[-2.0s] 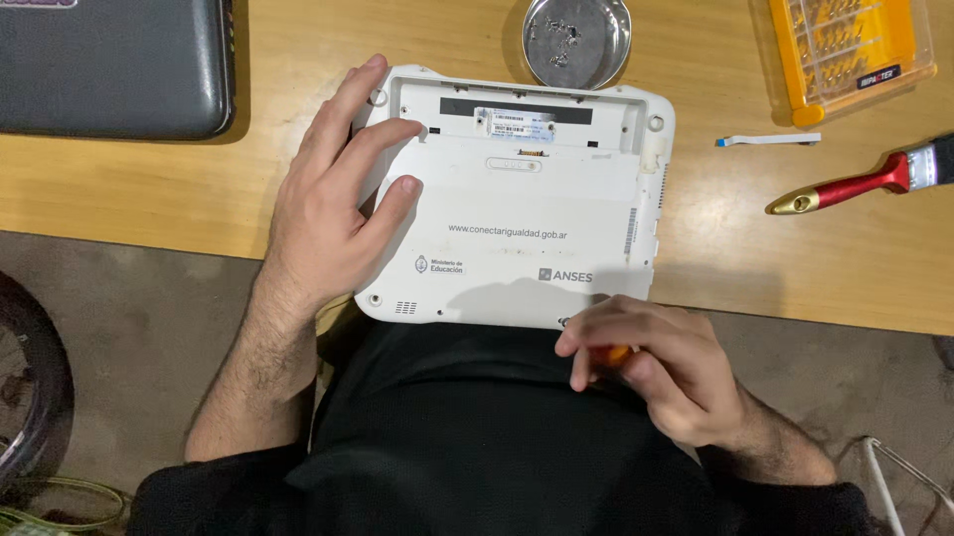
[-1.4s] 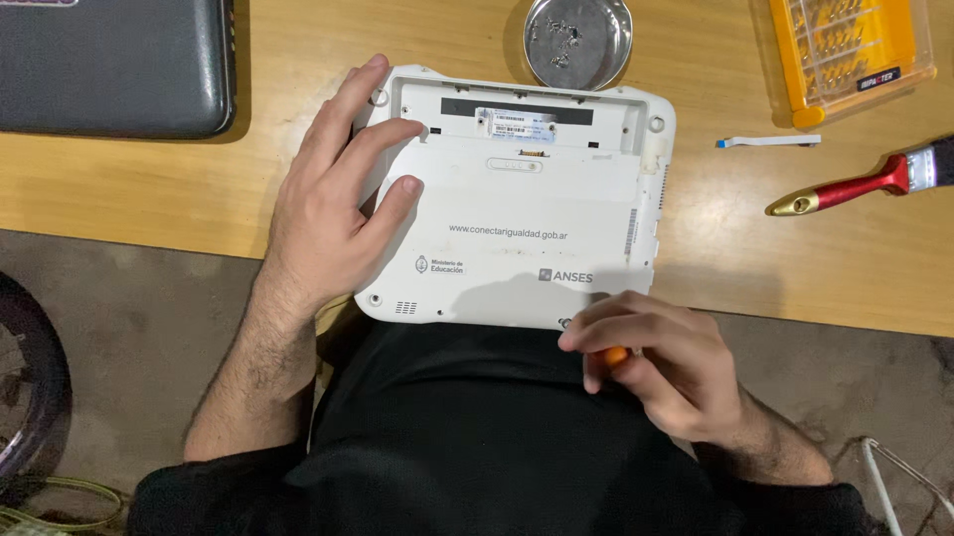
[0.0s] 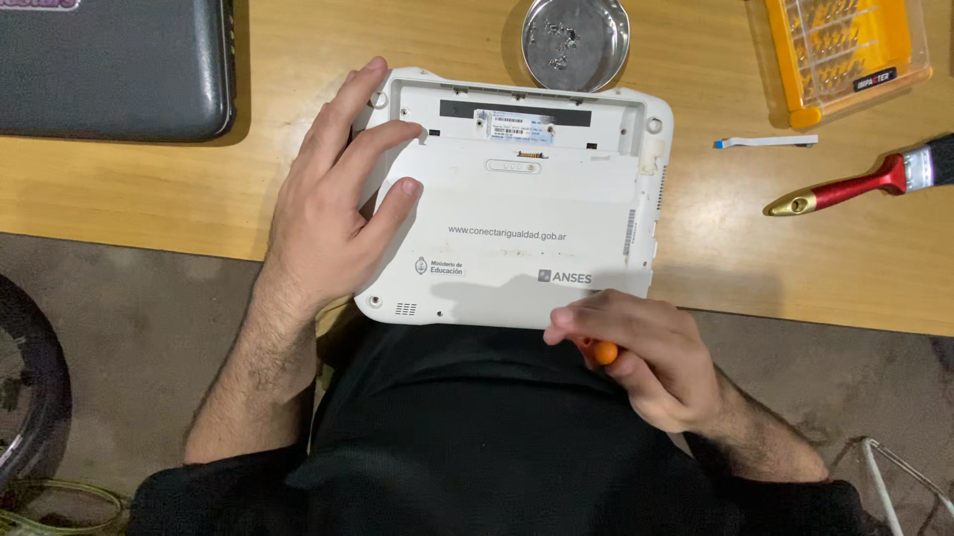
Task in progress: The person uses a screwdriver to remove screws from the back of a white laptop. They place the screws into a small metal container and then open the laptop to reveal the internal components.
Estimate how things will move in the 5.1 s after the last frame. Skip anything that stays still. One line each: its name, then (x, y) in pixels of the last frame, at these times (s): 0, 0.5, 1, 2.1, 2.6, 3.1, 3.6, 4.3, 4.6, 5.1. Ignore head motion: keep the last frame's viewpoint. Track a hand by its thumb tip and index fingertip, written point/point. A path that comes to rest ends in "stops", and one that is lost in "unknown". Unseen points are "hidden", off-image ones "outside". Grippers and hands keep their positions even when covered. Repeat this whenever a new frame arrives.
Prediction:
orange and red screwdriver: (598, 350) (624, 338) (681, 156) (665, 2) (452, 258) (472, 289) (460, 308) (442, 336) (431, 353) (406, 372)
white laptop: (511, 204) (511, 205) (510, 204) (500, 210) (495, 209) (499, 211) (493, 215) (490, 215) (491, 216) (497, 211)
right hand: (621, 360)/(562, 314) (653, 349)/(596, 311) (698, 163)/(680, 131) (614, 14)/(610, 19) (430, 296)/(433, 253) (447, 321)/(449, 278) (438, 338)/(405, 320) (454, 338)/(421, 325) (414, 368)/(431, 356) (429, 399)/(383, 421)

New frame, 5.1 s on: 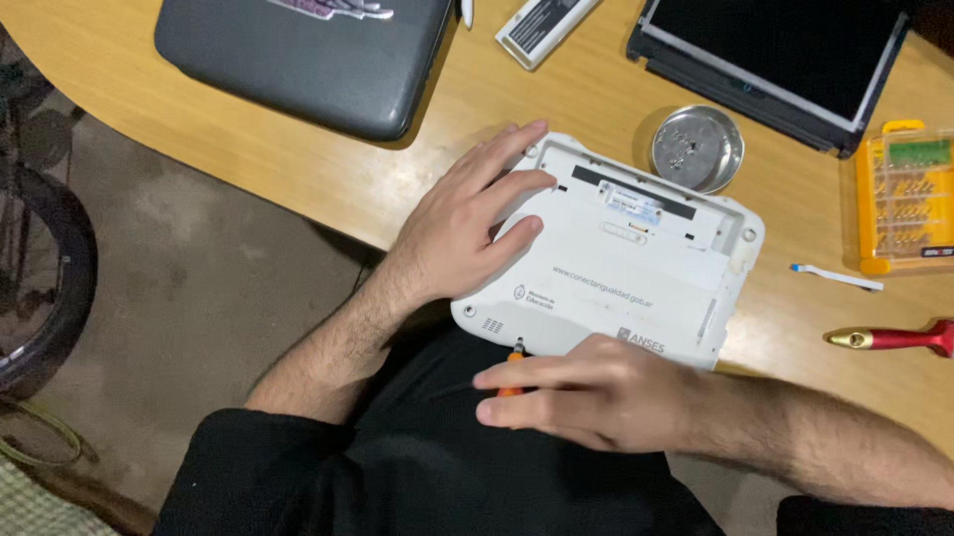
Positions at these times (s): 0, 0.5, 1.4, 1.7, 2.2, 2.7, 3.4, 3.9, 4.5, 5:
orange and red screwdriver: (513, 372) (540, 359) (545, 351) (539, 372) (529, 386) (524, 374) (536, 365) (538, 372) (525, 361) (534, 367)
right hand: (524, 402)/(486, 407) (536, 375)/(526, 348) (554, 372)/(553, 342) (547, 379)/(536, 366) (539, 386)/(517, 380) (527, 405)/(521, 377) (538, 367)/(511, 366) (535, 414)/(534, 368) (535, 363)/(487, 357) (532, 394)/(533, 357)

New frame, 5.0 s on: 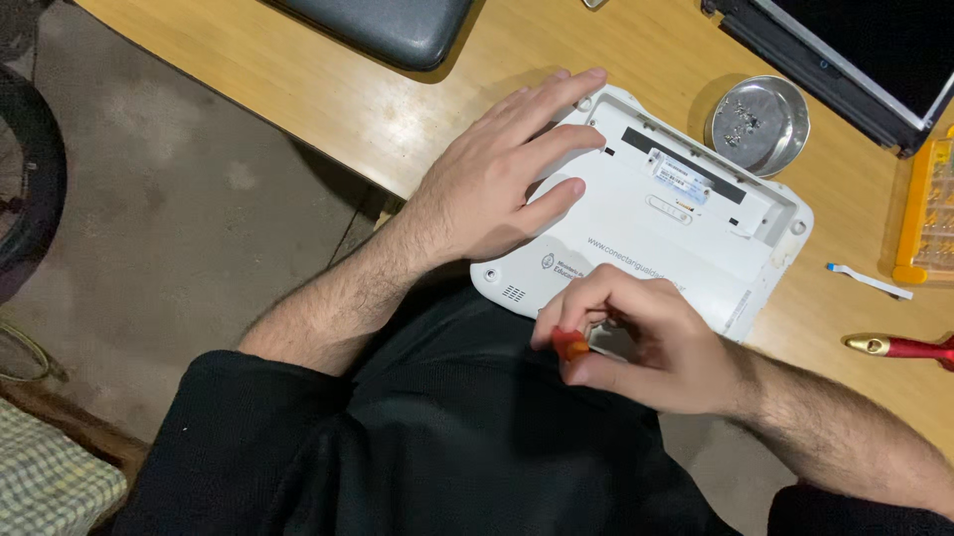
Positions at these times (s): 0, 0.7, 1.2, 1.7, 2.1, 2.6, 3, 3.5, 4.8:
orange and red screwdriver: (569, 344) (572, 339) (573, 331) (573, 324) (575, 327) (570, 326) (572, 326) (595, 311) (868, 68)
right hand: (563, 372)/(570, 334) (569, 370)/(567, 321) (579, 339)/(554, 329) (586, 331)/(539, 302) (575, 349)/(550, 304) (571, 340)/(543, 321) (581, 333)/(542, 321) (628, 315)/(559, 299) (821, 76)/(870, 58)

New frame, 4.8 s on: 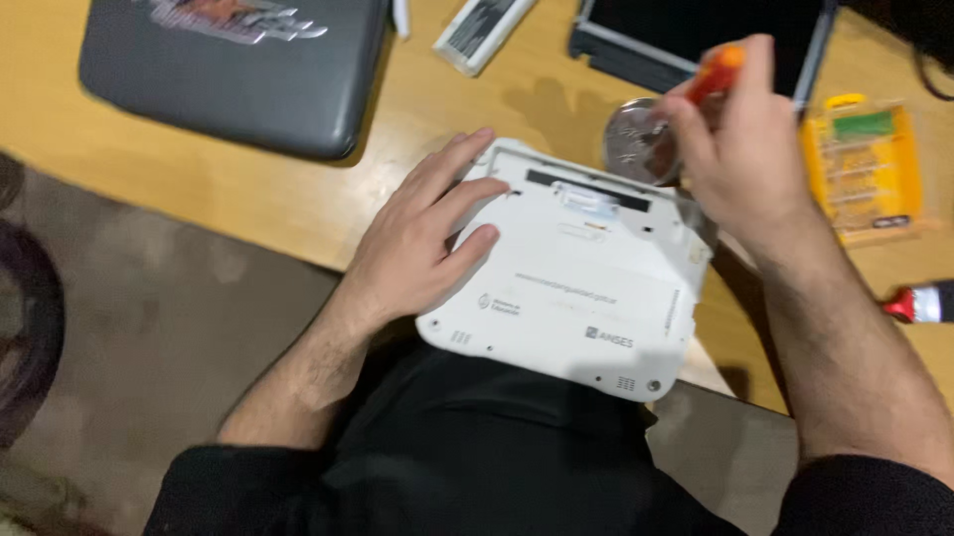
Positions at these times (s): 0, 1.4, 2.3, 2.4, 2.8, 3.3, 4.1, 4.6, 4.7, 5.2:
orange and red screwdriver: (707, 83) (452, 334) (453, 324) (453, 325) (449, 333) (456, 312) (451, 321) (448, 329) (437, 341) (430, 341)
left hand: (492, 225)/(504, 188) (479, 212)/(503, 184) stops
right hand: (673, 96)/(705, 75) (433, 344)/(429, 329) (437, 345)/(430, 321) (436, 345)/(431, 323) (431, 345)/(430, 325) (442, 340)/(443, 304) (431, 343)/(437, 315) (427, 348)/(427, 323) (418, 346)/(417, 336) (430, 370)/(403, 345)

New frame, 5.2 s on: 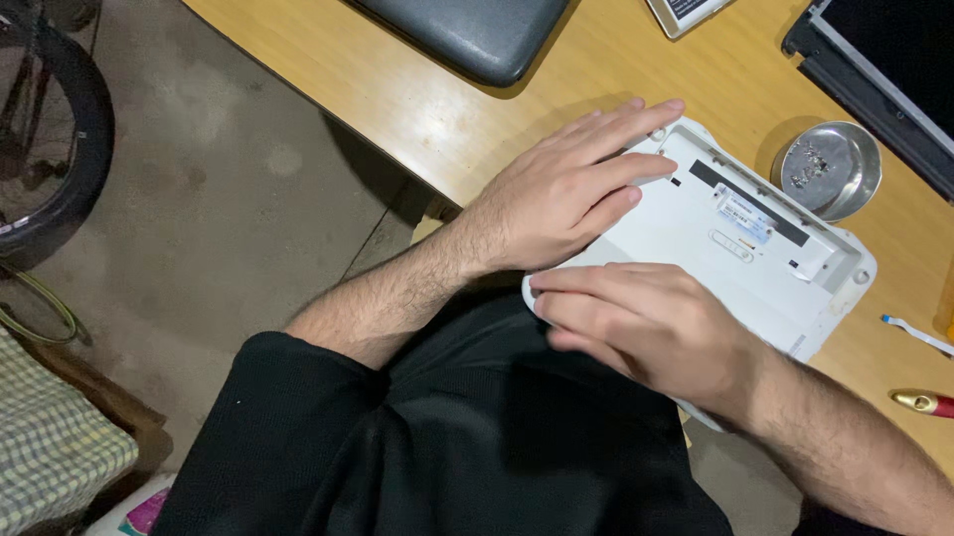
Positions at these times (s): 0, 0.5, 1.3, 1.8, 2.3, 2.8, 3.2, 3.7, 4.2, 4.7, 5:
orange and red screwdriver: (572, 312) (575, 311) (576, 305) (577, 317) (584, 306) (571, 302) (577, 298) (576, 291) (577, 292) (574, 288) (589, 277)
right hand: (548, 338)/(539, 306) (587, 316)/(548, 311) (586, 321)/(565, 321) (568, 348)/(562, 300) (573, 321)/(559, 307) (582, 301)/(532, 274) (586, 324)/(573, 281) (589, 292)/(548, 292) (588, 313)/(562, 271) (572, 307)/(549, 289) (610, 288)/(562, 265)

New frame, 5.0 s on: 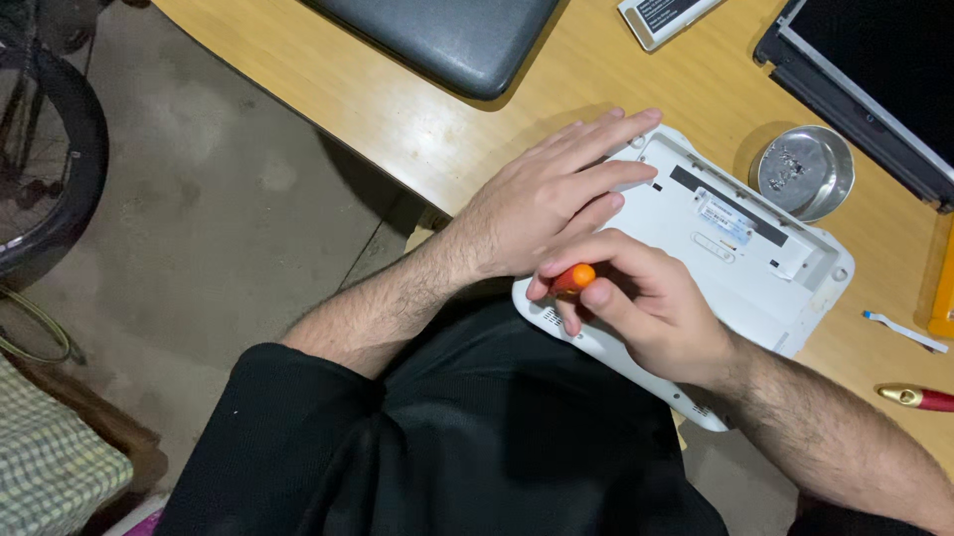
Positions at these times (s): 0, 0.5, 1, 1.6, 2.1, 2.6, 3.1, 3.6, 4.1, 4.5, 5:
orange and red screwdriver: (572, 280) (562, 290) (555, 306) (566, 305) (585, 283) (875, 217) (945, 176) outside (888, 394) (869, 396) (885, 403)
white laptop: (684, 278) (683, 278) (682, 277) (683, 277) (682, 278) (690, 276) (705, 277) (682, 277) (694, 274) stops
left hand: (618, 193)/(647, 177) (618, 195)/(645, 176) (618, 195)/(645, 176) (618, 194)/(644, 175) (617, 195)/(644, 176) (616, 198)/(640, 110) (618, 176)/(641, 107) (569, 153)/(589, 128) (569, 220)/(590, 188) (574, 189)/(595, 159) (573, 202)/(585, 167)
right hand: (592, 290)/(547, 270) (576, 296)/(539, 293) (568, 298)/(536, 301) (565, 325)/(542, 303) (622, 281)/(555, 266) (784, 236)/(836, 193) (886, 167)/(919, 168) (941, 237)/(896, 262) (786, 354)/(807, 398) (761, 366)/(828, 402) (763, 369)/(839, 401)

